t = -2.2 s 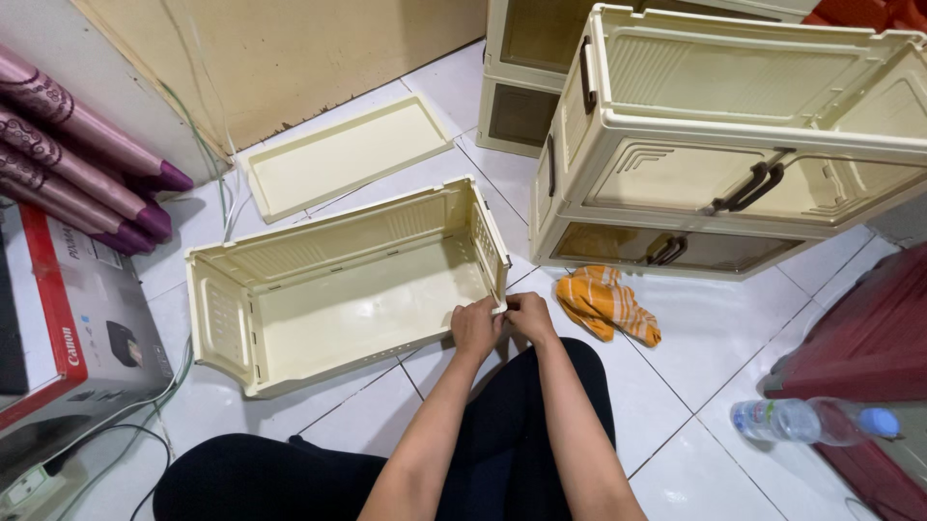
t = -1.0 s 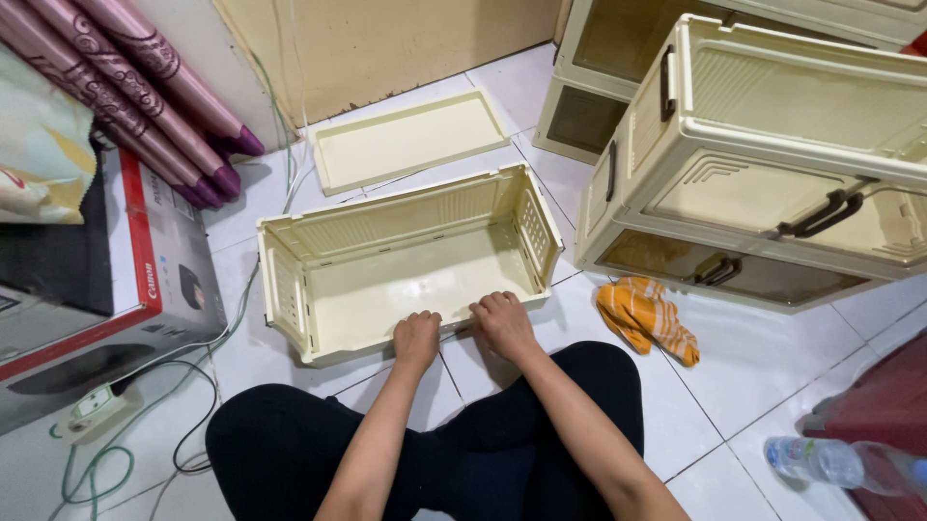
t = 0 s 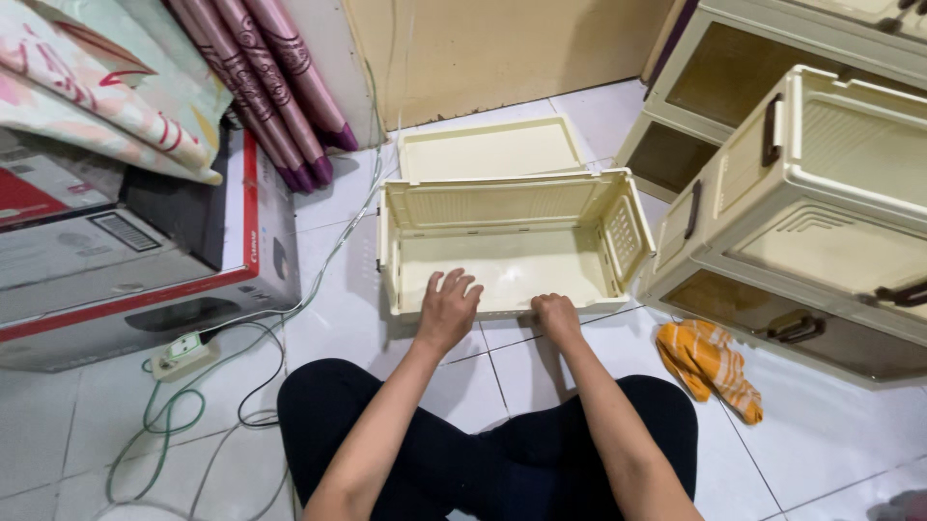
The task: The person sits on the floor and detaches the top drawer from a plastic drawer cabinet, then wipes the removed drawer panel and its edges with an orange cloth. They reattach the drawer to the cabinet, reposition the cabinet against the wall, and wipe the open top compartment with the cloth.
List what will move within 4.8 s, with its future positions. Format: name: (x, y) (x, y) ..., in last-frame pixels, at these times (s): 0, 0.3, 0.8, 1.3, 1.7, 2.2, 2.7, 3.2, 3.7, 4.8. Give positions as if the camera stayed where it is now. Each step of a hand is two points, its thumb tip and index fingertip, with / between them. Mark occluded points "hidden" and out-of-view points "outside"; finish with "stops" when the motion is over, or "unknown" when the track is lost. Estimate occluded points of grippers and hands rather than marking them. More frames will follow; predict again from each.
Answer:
cream open-front plastic compartment: (510, 249) (512, 251) (512, 251) (513, 254) (515, 254) (513, 255) (503, 261) (491, 267) (469, 238) (406, 224)
two-tier cream cabinet with doors: (804, 246) (804, 246) (804, 246) (804, 246) (804, 246) (804, 246) (804, 246) (804, 246) (804, 246) (854, 265)
left hand: (475, 301)/(479, 288) (398, 281)/(350, 253) (387, 327)/(396, 306) (399, 320)/(398, 314) (399, 318)/(399, 312) (410, 317)/(402, 302) (395, 308)/(396, 301) (391, 305)/(391, 290) (371, 291)/(375, 282) (312, 298)/(319, 298)
right hand: (542, 313)/(540, 313) (542, 312)/(537, 312) (415, 330)/(415, 305) (399, 332)/(407, 323) (401, 331)/(408, 323) (475, 320)/(488, 298) (606, 298)/(639, 287) (604, 292)/(630, 276) (687, 282)/(711, 269) (650, 183)/(669, 154)

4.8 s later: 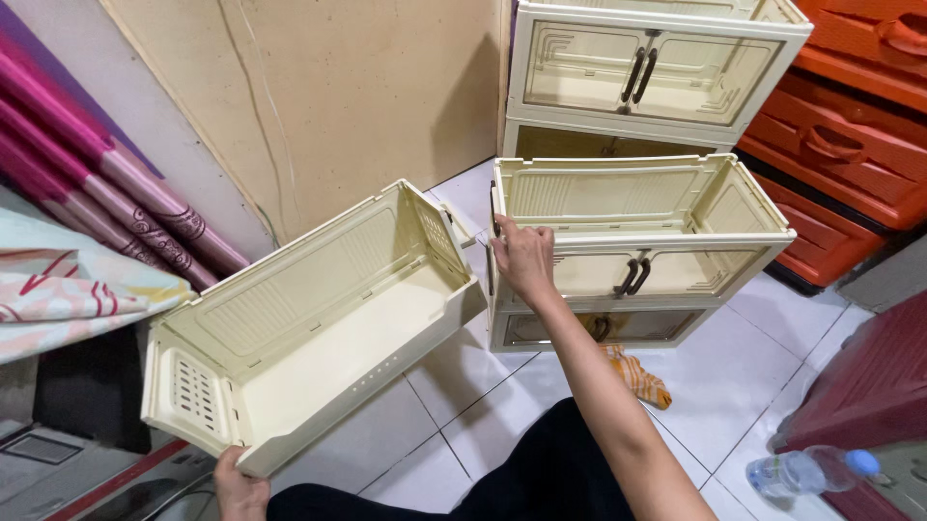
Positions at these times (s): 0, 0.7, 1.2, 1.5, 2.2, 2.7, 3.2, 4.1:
cream open-front plastic compartment: (319, 333) (317, 244) (582, 138) (635, 136) (619, 150) (621, 155) (643, 147) (618, 150)
two-tier cream cabinet with doors: (630, 260) (603, 293) stops
left hand: (240, 437)/(248, 434) (250, 391)/(254, 361) (421, 226)/(428, 214) (478, 200)/(481, 183) (480, 207)/(476, 191) (440, 201)/(463, 198) (453, 258)/(479, 242) (500, 78)/(510, 53)
right hand: (494, 241)/(499, 216) (518, 208)/(539, 173) (788, 191)/(765, 184) (832, 202)/(805, 191) (811, 226)/(781, 216) (793, 232)/(825, 225) (497, 235)/(493, 212) (490, 244)/(505, 232)

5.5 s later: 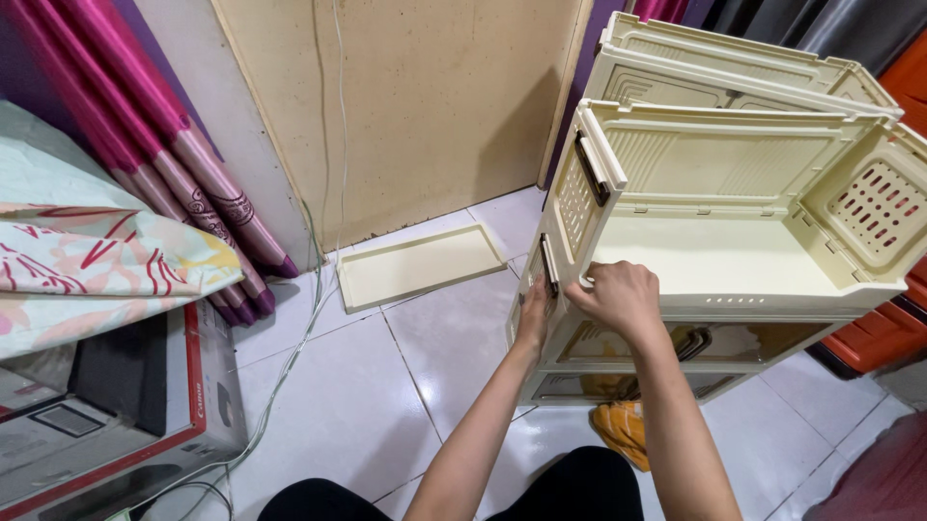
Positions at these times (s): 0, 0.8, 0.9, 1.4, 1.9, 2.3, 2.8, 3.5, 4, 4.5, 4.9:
cream open-front plastic compartment: (717, 214) (731, 221) (739, 222) (724, 217) (722, 220) (717, 217) (718, 214) (731, 211) (730, 204) (702, 210) (678, 208)
left hand: (536, 284)/(543, 275) (543, 280)/(542, 252) (549, 282)/(543, 252) (627, 316)/(599, 277) (631, 332)/(645, 294) (663, 326)/(663, 281) (860, 355)/(843, 301) (878, 360)/(868, 337) (884, 355)/(861, 339) (828, 386)/(801, 334) (799, 383)/(774, 328)
right hand: (570, 283)/(594, 290) (564, 290)/(593, 297) (567, 289)/(592, 297) (646, 280)/(677, 253) outside/(888, 308) outside/(864, 330) (909, 373)/(827, 350) outside/(903, 159) outside (841, 364)/(777, 342) (884, 375)/(817, 337)

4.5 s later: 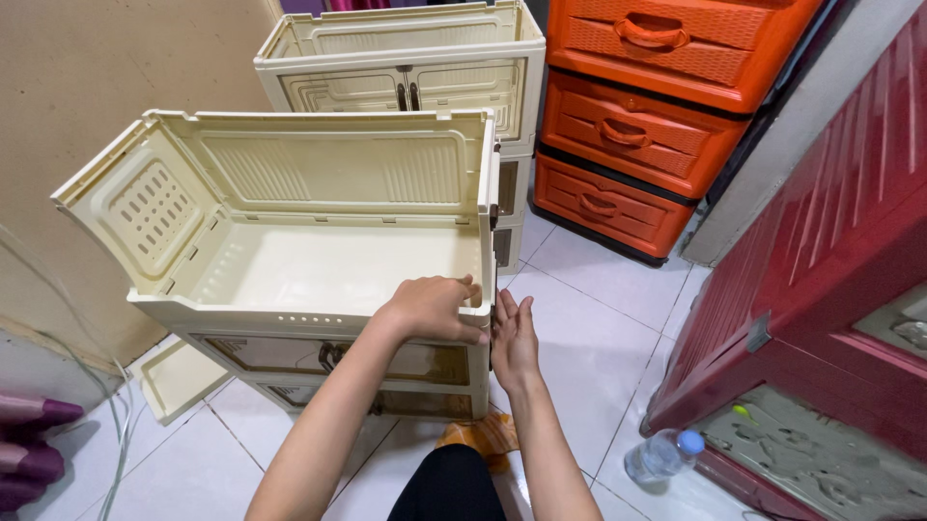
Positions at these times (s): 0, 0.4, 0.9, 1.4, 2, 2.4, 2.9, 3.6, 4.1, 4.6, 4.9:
cream open-front plastic compartment: (311, 221) (316, 219) (322, 220) (331, 219) (373, 206) (436, 195) (446, 192) stops
flat cream plastic lid panel: (181, 379) (181, 379) (181, 379) (181, 379) (181, 379) (181, 379) (181, 379) (223, 337) (213, 410) (191, 469) (152, 510)
two-tier cream cabinet with doors: (348, 372) (348, 372) (348, 372) (348, 372) (377, 360) (416, 345) (437, 333) stops
left hand: (481, 344)/(471, 295) (482, 341)/(471, 290) (476, 338)/(476, 298) (368, 282)/(330, 247) (205, 318)/(184, 305) (223, 325)/(224, 306) (150, 422)/(163, 435) (140, 413)/(135, 425) (138, 495)/(126, 504) outside outside
right hand: (532, 301)/(502, 293) (550, 303)/(515, 282) (505, 317)/(504, 275) (481, 342)/(517, 320) (404, 318)/(395, 292) (396, 313)/(405, 287) (173, 422)/(182, 422) (211, 382)/(195, 370) (203, 461)/(193, 460) (388, 442)/(386, 422) (442, 461)/(442, 423)

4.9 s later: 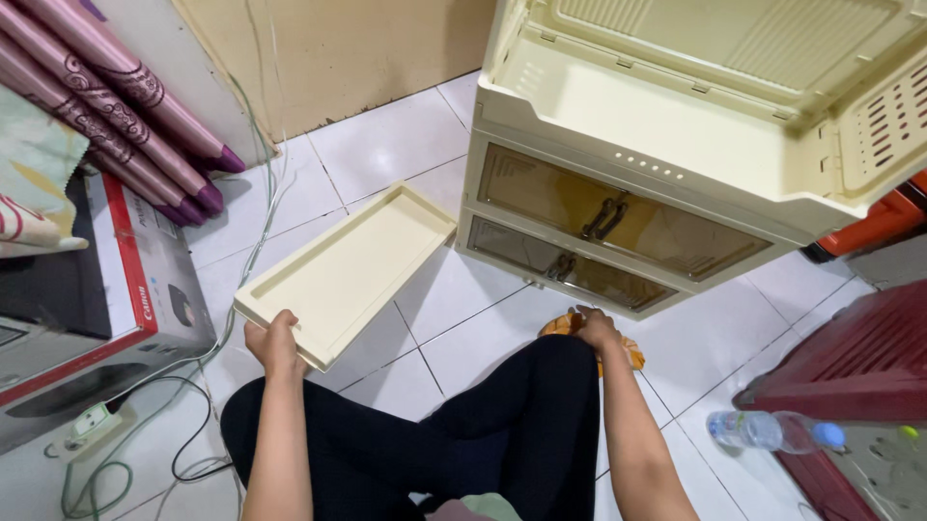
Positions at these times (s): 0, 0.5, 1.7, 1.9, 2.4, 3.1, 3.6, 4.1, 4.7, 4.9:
flat cream plastic lid panel: (349, 272) (360, 291) (352, 272) (352, 273) (344, 270) (325, 281) (330, 282) (341, 276) (351, 266) (352, 266)
orange striped cloth: (594, 340) (505, 287) (378, 274) (372, 275) (294, 345) (265, 324) (278, 328) (283, 327) (337, 330) (361, 288)
left hand: (291, 317)/(279, 303) (305, 335)/(301, 323) (290, 319)/(302, 312) (277, 319)/(300, 310) (255, 325)/(292, 310) (196, 345)/(264, 297) (208, 341)/(281, 299) (200, 328)/(269, 284) (294, 290)/(279, 271) (296, 306)/(282, 288)
right hand: (571, 334)/(578, 304) (528, 285)/(518, 275) (358, 266)/(356, 248) (342, 276)/(356, 256) (289, 379)/(283, 361) (242, 356)/(233, 334) (261, 364)/(254, 333) (272, 362)/(263, 339) (326, 320)/(326, 313) (353, 279)/(352, 274)

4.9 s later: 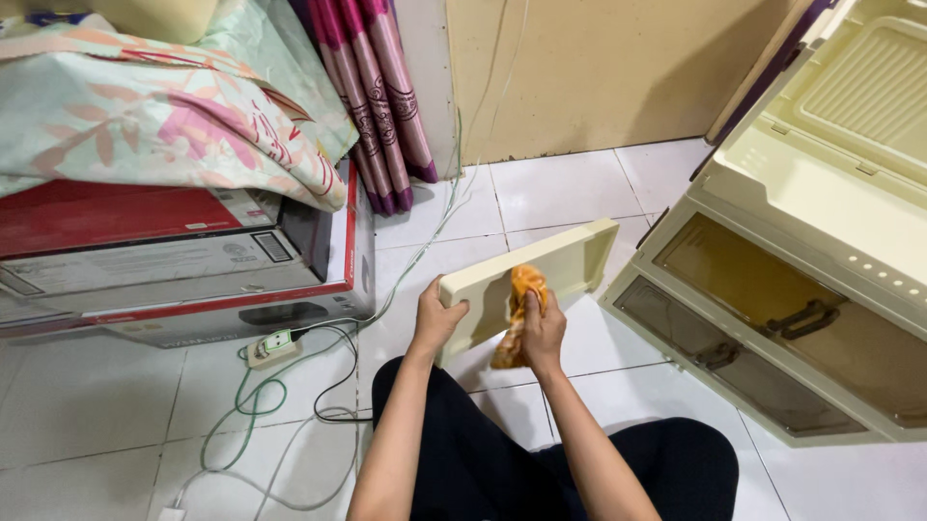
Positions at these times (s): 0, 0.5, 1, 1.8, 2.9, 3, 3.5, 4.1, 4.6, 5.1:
flat cream plastic lid panel: (524, 285) (526, 281) (511, 287) (501, 292) (457, 317) (457, 315) (462, 310) (470, 304) (468, 301) (490, 272)
orange striped cloth: (521, 307) (446, 278) (492, 268) (535, 277) (544, 269) (564, 265) (583, 263) (541, 266) (566, 291) (595, 242)
left hand: (468, 302)/(461, 283) (451, 300)/(447, 290) (421, 312)/(419, 304) (410, 321)/(408, 305) (482, 309)/(478, 305) (482, 308)/(478, 302) (482, 306)/(478, 300) (480, 300)/(479, 294) (487, 297)/(479, 293) (511, 273)/(504, 257)
right hand: (526, 296)/(525, 292) (440, 304)/(448, 285) (487, 279)/(499, 272) (514, 265)/(527, 272) (537, 281)/(548, 276) (555, 273)/(565, 268) (575, 268)/(585, 264) (526, 277)/(541, 270) (590, 268)/(581, 264) (603, 206)/(593, 204)

